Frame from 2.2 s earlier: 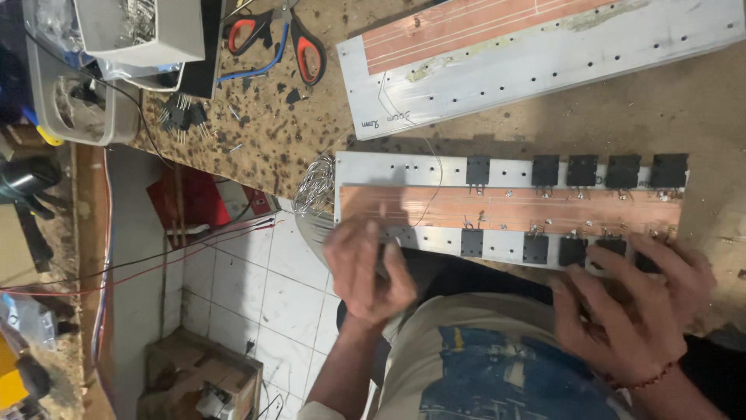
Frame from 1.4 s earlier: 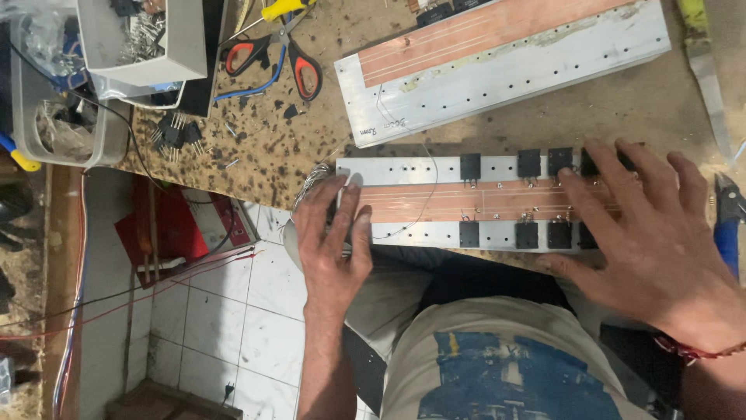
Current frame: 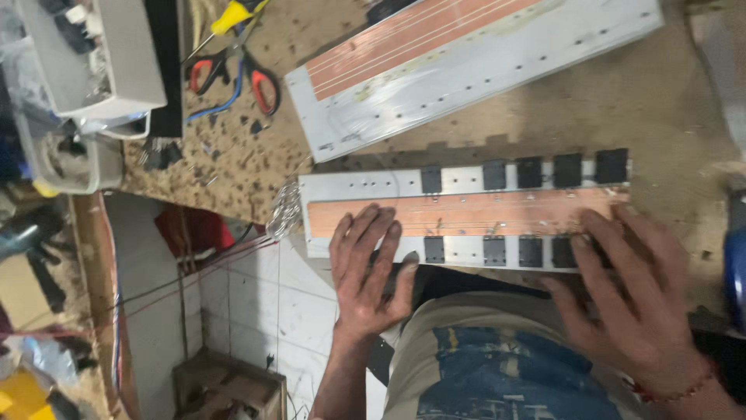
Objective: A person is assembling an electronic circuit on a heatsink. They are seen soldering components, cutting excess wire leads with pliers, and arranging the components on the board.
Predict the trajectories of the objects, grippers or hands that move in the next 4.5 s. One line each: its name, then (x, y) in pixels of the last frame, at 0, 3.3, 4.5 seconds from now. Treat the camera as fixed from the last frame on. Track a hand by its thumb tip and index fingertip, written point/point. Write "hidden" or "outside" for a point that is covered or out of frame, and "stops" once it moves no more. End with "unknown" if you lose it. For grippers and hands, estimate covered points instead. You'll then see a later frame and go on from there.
aluminium heatsink with copper board and black transistors: (466, 216) (427, 226) (427, 226)
left hand: (411, 256)/(401, 231) (411, 275)/(381, 262) (414, 276)/(386, 267)
right hand: (548, 290)/(573, 243) (633, 313)/(602, 263) unknown

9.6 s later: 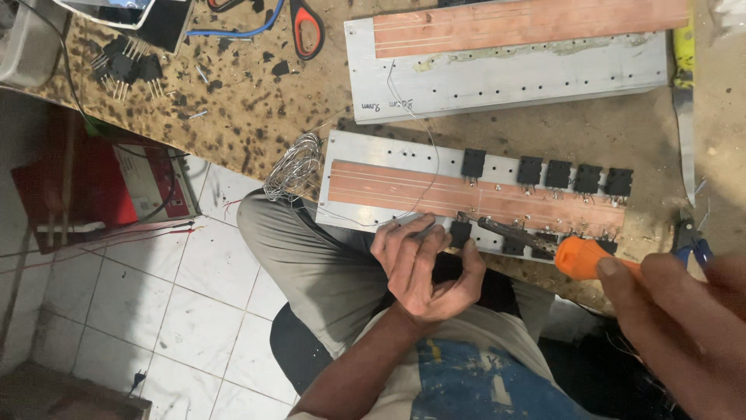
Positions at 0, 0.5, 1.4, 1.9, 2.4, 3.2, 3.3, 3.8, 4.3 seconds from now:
left hand: (467, 242)/(447, 235) (465, 243)/(447, 235) (468, 243)/(447, 243) (463, 240)/(450, 239) (472, 252)/(434, 195) (463, 239)/(451, 198) stops
right hand: (645, 319)/(611, 264) (652, 316)/(614, 260) (645, 315)/(617, 254) (656, 319)/(599, 261) (658, 302)/(606, 253) (646, 321)/(604, 261) (646, 317)/(610, 258) (647, 311)/(605, 254) (642, 328)/(601, 266)

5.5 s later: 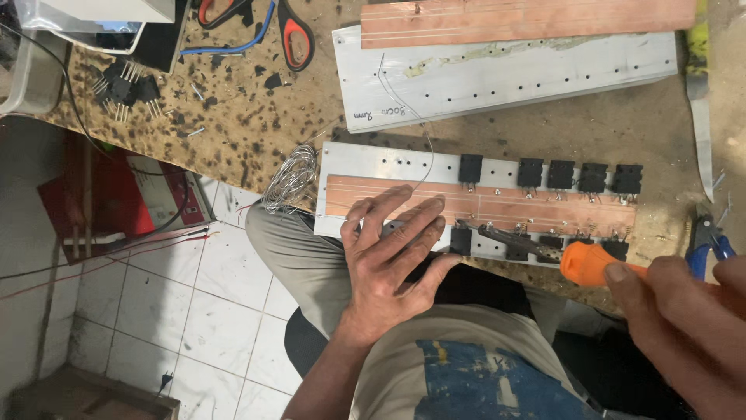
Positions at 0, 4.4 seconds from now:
orange-handled soldering iron: (584, 264) (671, 235)
left hand: (462, 249)/(444, 229) (455, 268)/(442, 254)
right hand: (656, 323)/(614, 262) (643, 264)/(653, 258)

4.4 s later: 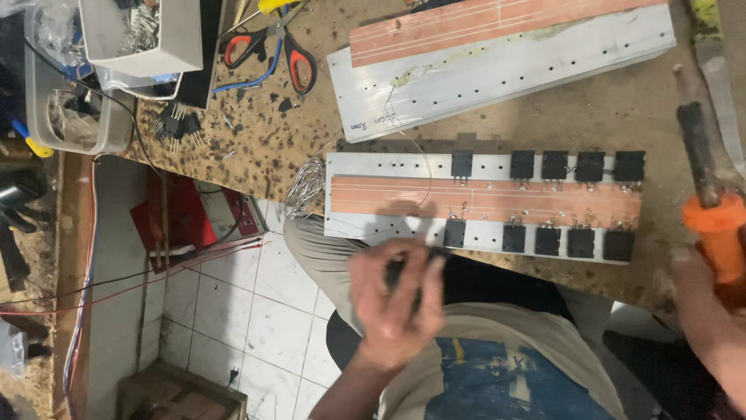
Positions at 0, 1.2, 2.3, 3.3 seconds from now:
orange-handled soldering iron: (715, 218) hidden (674, 222) (626, 236)
left hand: (436, 258)/(424, 244) (463, 226)/(447, 225) (461, 235)/(444, 210) (443, 222)/(471, 207)

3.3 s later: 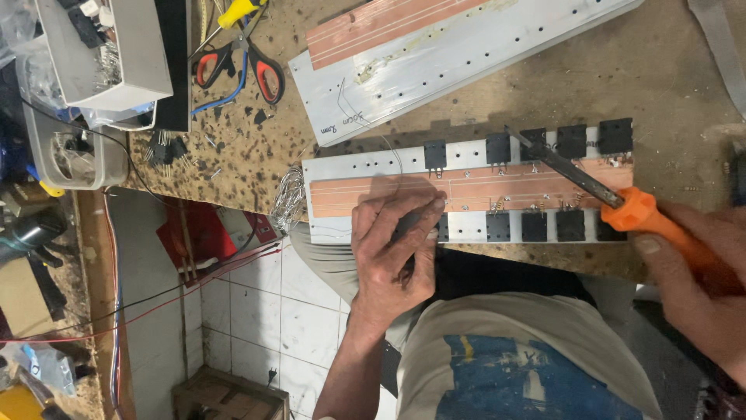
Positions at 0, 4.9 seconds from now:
orange-handled soldering iron: (632, 211) outside
left hand: (419, 224)/(444, 205) (370, 228)/(352, 213)

